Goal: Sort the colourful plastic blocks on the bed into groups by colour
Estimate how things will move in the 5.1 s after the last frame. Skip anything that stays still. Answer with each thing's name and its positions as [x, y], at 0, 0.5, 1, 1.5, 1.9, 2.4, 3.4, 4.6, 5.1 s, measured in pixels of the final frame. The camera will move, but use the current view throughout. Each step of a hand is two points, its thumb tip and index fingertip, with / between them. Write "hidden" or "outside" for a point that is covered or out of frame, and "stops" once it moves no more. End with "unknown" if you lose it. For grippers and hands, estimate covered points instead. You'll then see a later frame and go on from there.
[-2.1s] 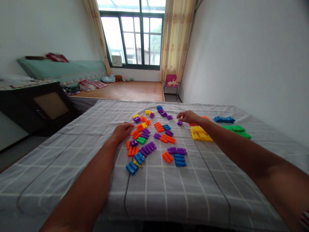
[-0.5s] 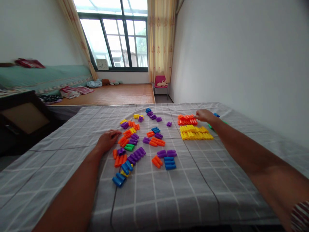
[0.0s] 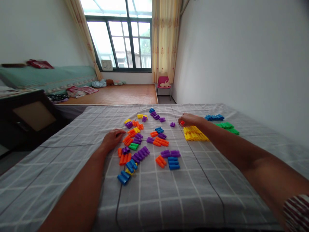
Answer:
small orange block: [182, 122] [182, 123] [181, 123] [192, 115] [192, 116] hidden hidden hidden hidden
orange block: [132, 133] [132, 133] [132, 133] [132, 133] [132, 133] [132, 133] hidden [177, 113] [179, 120]
right hand: [184, 126]/[180, 124] [184, 121]/[179, 120] [183, 125]/[179, 122] [195, 117]/[192, 114] [194, 119]/[190, 116] [184, 117]/[180, 114] [164, 127]/[164, 125] [177, 116]/[175, 111] [180, 122]/[177, 115]

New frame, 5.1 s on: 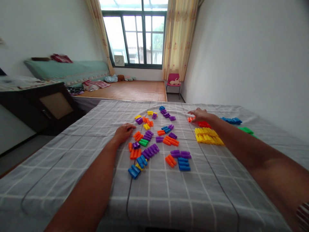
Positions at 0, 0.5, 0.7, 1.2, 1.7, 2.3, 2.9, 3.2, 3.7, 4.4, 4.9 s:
orange block: [138, 136] [138, 136] [137, 136] [181, 123] [185, 118] [191, 119] [190, 122] [190, 122] hidden hidden hidden
orange block: [135, 153] [135, 153] [135, 153] [135, 153] [135, 153] [135, 153] [135, 153] [133, 153] [192, 119] stops
single orange peg block: [130, 147] [130, 147] [130, 147] [130, 147] [130, 147] [130, 147] [130, 147] [127, 148] [122, 148] stops
right hand: [191, 121]/[188, 114] [146, 133]/[141, 132] [140, 136]/[137, 134] [181, 124]/[179, 121] [186, 122]/[183, 119] [193, 120]/[190, 117] [149, 140]/[145, 139] [133, 160]/[129, 154] [191, 121]/[190, 118] [195, 126]/[196, 124] [181, 125]/[181, 124]

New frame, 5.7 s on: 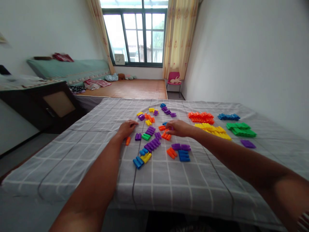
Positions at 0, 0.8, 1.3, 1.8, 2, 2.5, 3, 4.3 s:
orange block: [168, 131] [171, 114] [199, 118] hidden hidden hidden hidden hidden
purple block: [155, 143] [155, 143] [155, 143] [155, 143] [155, 143] [153, 143] [167, 133] [247, 142]
left hand: [134, 126]/[139, 125] [143, 125]/[146, 124] [138, 123]/[141, 122] [134, 122]/[137, 121] [132, 123]/[136, 121] stops
right hand: [167, 134]/[166, 132] [174, 116]/[174, 114] [203, 120]/[202, 119] [184, 118]/[185, 117] [173, 123]/[175, 125] [156, 149]/[148, 146] [168, 134]/[167, 131] [243, 144]/[239, 137]

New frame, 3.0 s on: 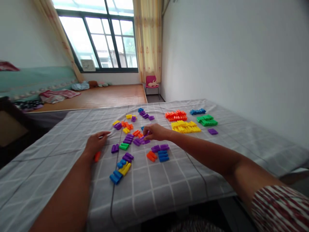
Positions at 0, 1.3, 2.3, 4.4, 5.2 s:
purple block: [145, 139] [213, 131] stops
right hand: [146, 139]/[145, 137] [211, 134]/[207, 128] [160, 144]/[157, 144] [162, 138]/[162, 142] [161, 130]/[159, 130]

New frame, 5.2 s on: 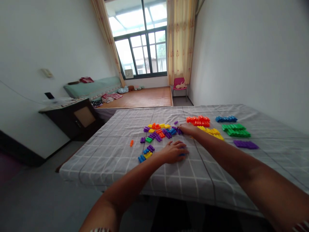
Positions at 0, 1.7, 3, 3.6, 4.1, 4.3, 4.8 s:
blue block: [173, 131] [246, 116] [238, 119] stops
blue block: [182, 154] [155, 144] [155, 144] [155, 144] [158, 147] [161, 147] [171, 144]
left hand: [184, 158]/[188, 153] [175, 139]/[179, 138] [173, 140]/[178, 139] [152, 127]/[157, 123] [138, 136]/[142, 133] [137, 135]/[141, 133] [136, 135]/[139, 134]
right hand: [180, 132]/[179, 132] [242, 118]/[245, 116] [238, 113]/[235, 111] [164, 131]/[162, 132] [162, 150]/[156, 150] [162, 153]/[158, 151] [174, 146]/[167, 143]

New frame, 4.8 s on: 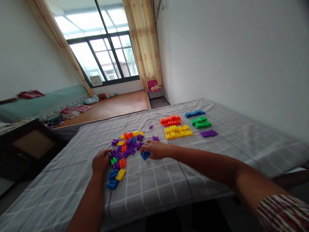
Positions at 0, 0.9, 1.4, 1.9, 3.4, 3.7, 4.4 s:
blue block: [145, 155] [190, 113] hidden hidden hidden hidden hidden
blue block: hidden hidden hidden hidden [148, 130] [142, 127] [202, 111]
left hand: [107, 154]/[111, 151] [107, 154]/[112, 151] [110, 155]/[115, 151] [111, 154]/[116, 151] [115, 146]/[119, 143] [137, 140]/[137, 138] [121, 150]/[120, 145]
right hand: [149, 156]/[142, 154] [196, 112]/[190, 109] [152, 138]/[148, 138] [136, 142]/[132, 141] [149, 135]/[144, 127] [144, 130]/[141, 122] [206, 112]/[201, 110]

